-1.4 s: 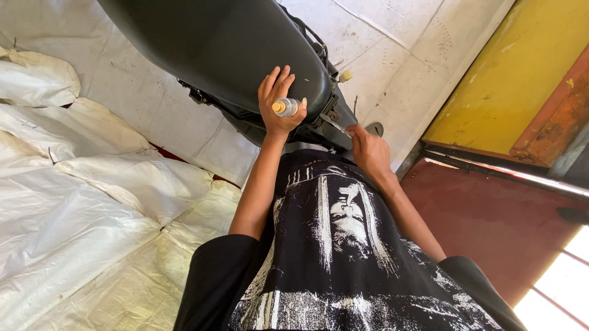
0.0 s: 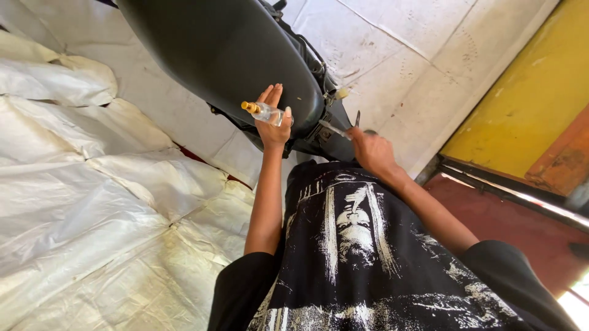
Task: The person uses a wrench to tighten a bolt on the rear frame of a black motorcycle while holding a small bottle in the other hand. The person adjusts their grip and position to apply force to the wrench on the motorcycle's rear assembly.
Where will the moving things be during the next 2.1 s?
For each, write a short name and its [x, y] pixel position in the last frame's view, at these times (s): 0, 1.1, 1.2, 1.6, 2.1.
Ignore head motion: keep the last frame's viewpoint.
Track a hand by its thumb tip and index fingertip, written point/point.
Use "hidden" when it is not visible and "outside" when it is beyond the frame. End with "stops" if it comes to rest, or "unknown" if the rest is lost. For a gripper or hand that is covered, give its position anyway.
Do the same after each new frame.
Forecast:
slim silver wrench: [338, 131] [338, 119] [341, 121] [343, 119] [336, 126]
left hand: [290, 109]/[284, 87] [286, 96]/[271, 83] [286, 97]/[272, 84] [287, 97]/[276, 83] [290, 100]/[281, 86]
right hand: [352, 136]/[347, 134] [352, 127]/[356, 126] [355, 127]/[357, 129] [356, 125]/[351, 128] [348, 136]/[347, 137]

